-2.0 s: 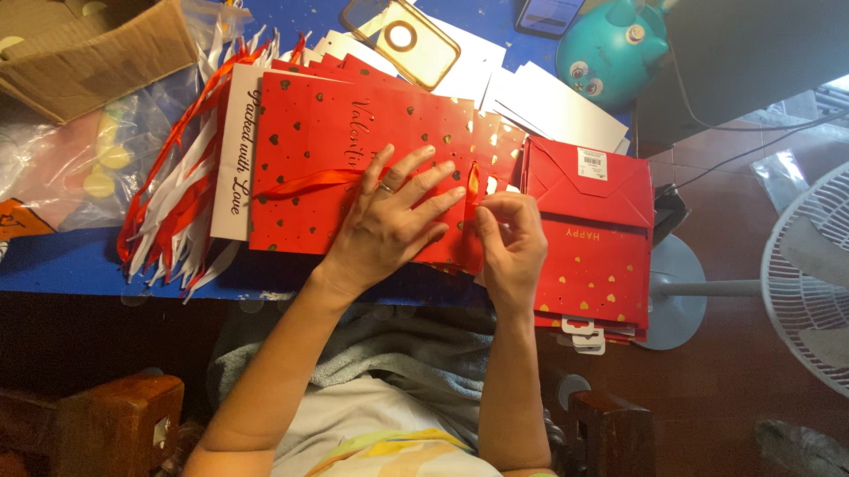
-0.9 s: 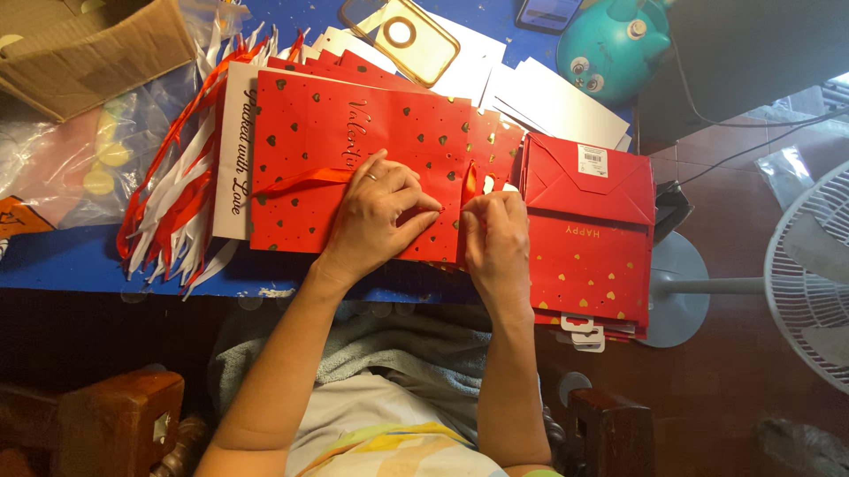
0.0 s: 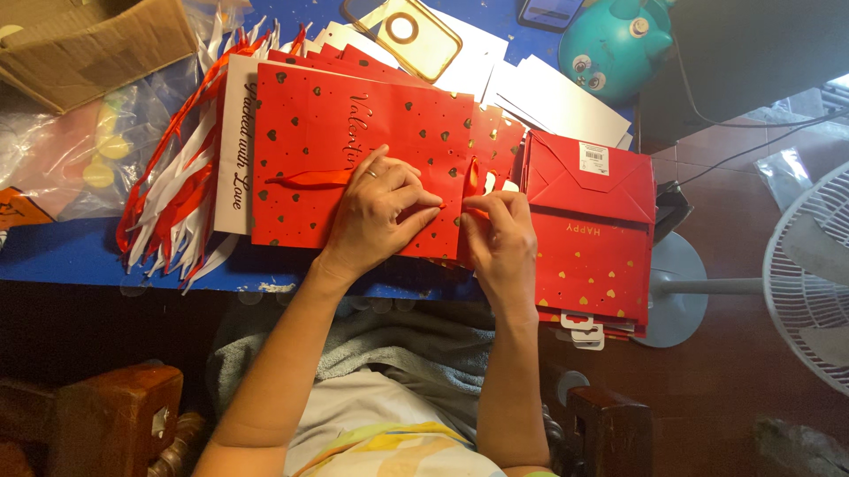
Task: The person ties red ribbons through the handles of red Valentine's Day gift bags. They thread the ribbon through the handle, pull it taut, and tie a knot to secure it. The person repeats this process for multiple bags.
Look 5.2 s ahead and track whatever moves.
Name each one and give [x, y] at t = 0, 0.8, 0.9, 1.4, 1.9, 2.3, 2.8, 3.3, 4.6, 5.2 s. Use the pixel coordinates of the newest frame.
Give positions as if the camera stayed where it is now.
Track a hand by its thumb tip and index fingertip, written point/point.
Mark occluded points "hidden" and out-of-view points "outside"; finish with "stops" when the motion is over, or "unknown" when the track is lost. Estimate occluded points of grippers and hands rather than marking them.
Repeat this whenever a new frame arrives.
red satin ribbon: [338, 178] [338, 181] [338, 181] [464, 207] [467, 208] [468, 207] [468, 206] [469, 207] [466, 205] [471, 190]
right hand: [463, 216]/[469, 202] [463, 214]/[467, 198] [463, 215]/[467, 202] [485, 211]/[486, 209] [464, 214]/[467, 205] [484, 208]/[484, 204] [464, 216]/[467, 210] [493, 212]/[486, 203] [466, 217]/[468, 209] [465, 217]/[468, 202]

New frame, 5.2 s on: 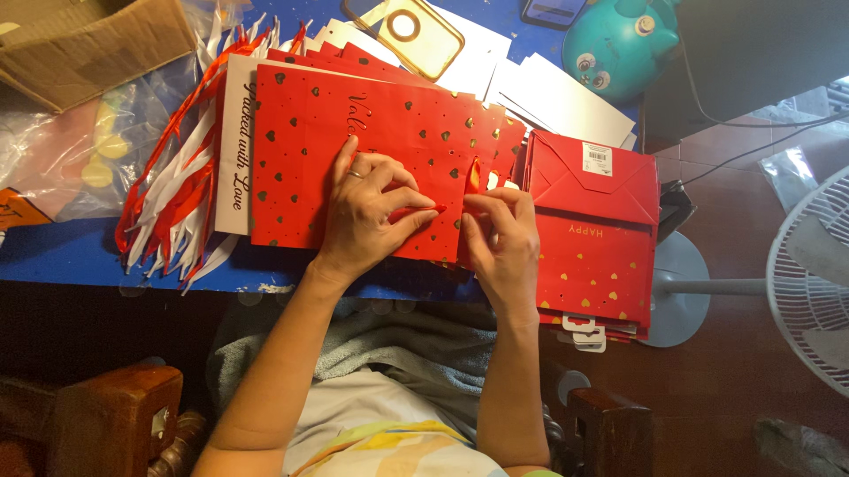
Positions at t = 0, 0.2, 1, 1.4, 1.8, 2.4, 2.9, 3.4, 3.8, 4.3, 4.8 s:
red Valentine's gift bag with gold hearts: [359, 162] [361, 163] [360, 162] [360, 163] [361, 165] [360, 165] [366, 158] [377, 148] [375, 154] [363, 164] [340, 160]
red satin ribbon: [472, 189] [471, 194] [474, 188] [470, 198] [471, 200] [471, 205] [484, 194] [495, 182] [494, 194] [491, 204] [304, 190]
left hand: [435, 218]/[426, 209] [436, 220]/[428, 208] [434, 217]/[427, 206] [435, 217]/[429, 208] [442, 210]/[436, 205] [450, 205]/[434, 202] [458, 197]/[438, 186] [475, 200]/[451, 186] [481, 195]/[443, 165] [466, 213]/[460, 191] [306, 233]/[326, 239]
right hand: [466, 216]/[469, 201] [471, 214]/[473, 210] [464, 217]/[466, 199] [468, 217]/[473, 215] [472, 220]/[476, 219] [477, 221]/[482, 224] [500, 203]/[503, 204] [508, 184]/[516, 189] [505, 197]/[509, 198] [505, 207]/[506, 210] [296, 100]/[276, 65]

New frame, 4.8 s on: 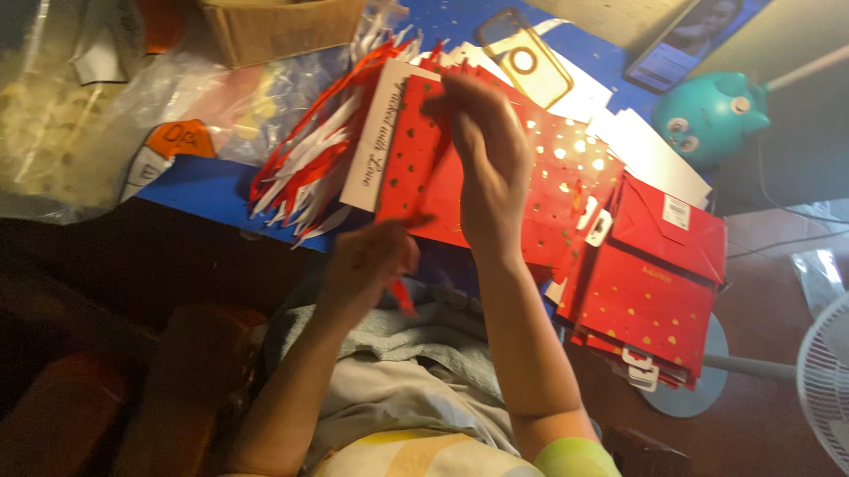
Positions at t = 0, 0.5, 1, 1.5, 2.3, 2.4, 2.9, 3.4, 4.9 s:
red Valentine's gift bag with gold hearts: [471, 172] [471, 172] [482, 176] [513, 231] [496, 187] [493, 186] [483, 188] stops
red satin ribbon: [426, 192] [348, 121] hidden hidden hidden hidden hidden hidden hidden
red satin ribbon: hidden hidden hidden hidden [562, 219] [554, 209] [530, 233] [523, 232] [531, 242]
left hand: [405, 231]/[416, 240] [351, 171]/[347, 133] [440, 251]/[457, 209] [450, 212]/[478, 205] [561, 205]/[549, 193] [568, 211]/[547, 197] [542, 205]/[529, 202] [536, 207]/[523, 205] [554, 215]/[541, 205]
right hand: [462, 116]/[451, 84] [396, 89]/[398, 45] [499, 224]/[514, 185] [550, 249]/[568, 217] [571, 241]/[576, 214] [563, 241]/[565, 217] [568, 214]/[576, 193] [537, 217]/[543, 203] [557, 221]/[544, 205]

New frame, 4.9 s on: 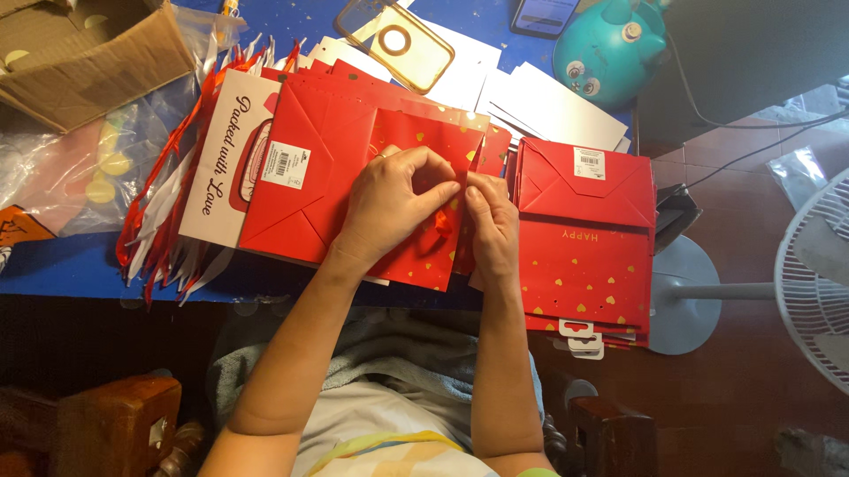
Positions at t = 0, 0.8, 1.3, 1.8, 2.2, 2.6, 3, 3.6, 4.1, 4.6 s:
red Valentine's gift bag with gold hearts: [361, 180] [364, 189] stops
red satin ribbon: [442, 223] [431, 225] [429, 226] [429, 222] [431, 232] [431, 237] [426, 226] [426, 242] [424, 244] [419, 250]
left hand: [457, 189]/[444, 181] [445, 192]/[439, 189] [430, 199]/[430, 201] [422, 191]/[422, 194] [454, 205]/[441, 188] [444, 191]/[439, 192] [433, 177]/[428, 179] [442, 188]/[436, 187] [451, 197]/[443, 184] [442, 186]/[436, 185]
right hand: [472, 192]/[458, 178] [439, 195]/[442, 185] [466, 189]/[466, 189] [458, 195]/[451, 184] [461, 197]/[454, 192] [459, 199]/[453, 201] [459, 194]/[452, 195] stops

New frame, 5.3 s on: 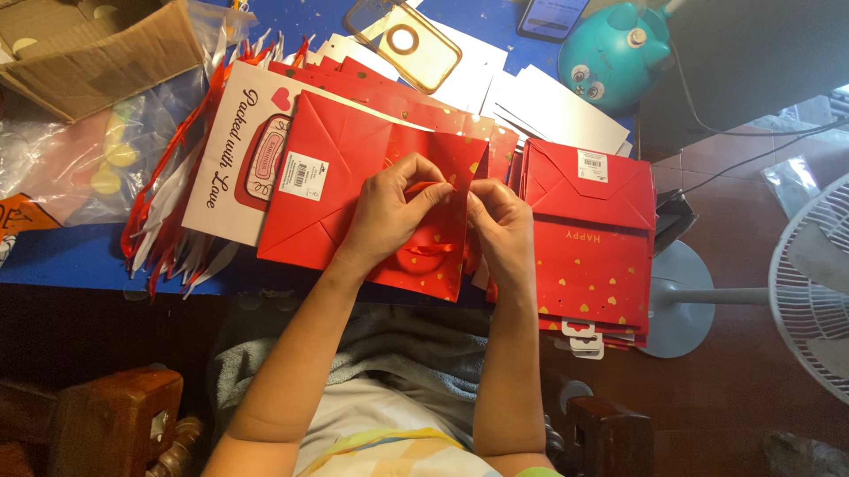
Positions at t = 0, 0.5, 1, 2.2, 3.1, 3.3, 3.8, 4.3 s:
red satin ribbon: [419, 252] [420, 251] [419, 254] [419, 257] [400, 217] [411, 217] [351, 163] [355, 166]
left hand: [450, 187]/[440, 184] [455, 192]/[442, 189] [452, 189]/[440, 184] [455, 190]/[445, 185] [400, 155]/[383, 139] [414, 194]/[406, 163] [444, 214]/[437, 205] [435, 216]/[424, 208]
right hand: [464, 195]/[458, 195] [465, 195]/[459, 197] [466, 195]/[460, 195] [468, 198]/[467, 193] [468, 193]/[462, 184] [478, 187]/[469, 194] [483, 196]/[471, 180] [451, 228]/[447, 212]

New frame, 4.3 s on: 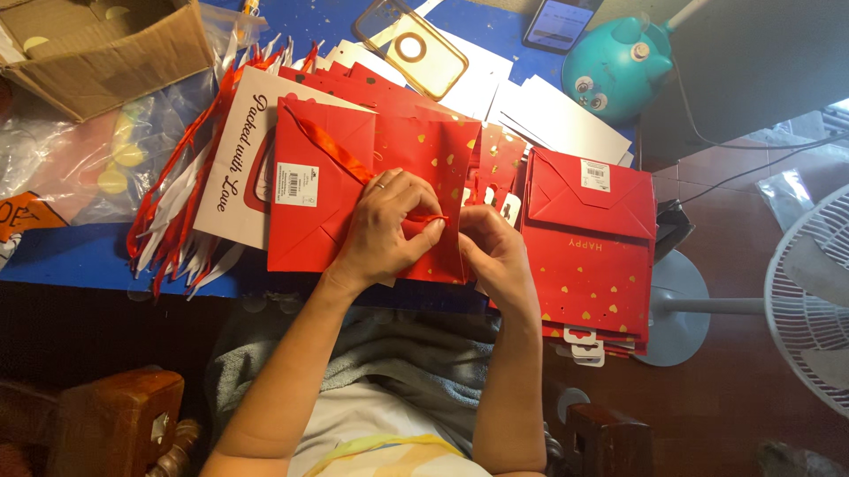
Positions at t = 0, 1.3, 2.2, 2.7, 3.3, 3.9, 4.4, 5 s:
red satin ribbon: [361, 172] [360, 172] [362, 176] [367, 180] [412, 223] [425, 225] [422, 225] [448, 229]
right hand: [454, 235]/[450, 219] [454, 231]/[455, 229] [460, 240]/[459, 227] [482, 220]/[481, 212] [462, 237]/[458, 218] [482, 220]/[485, 198] [465, 237]/[463, 227] [476, 215]/[475, 212]

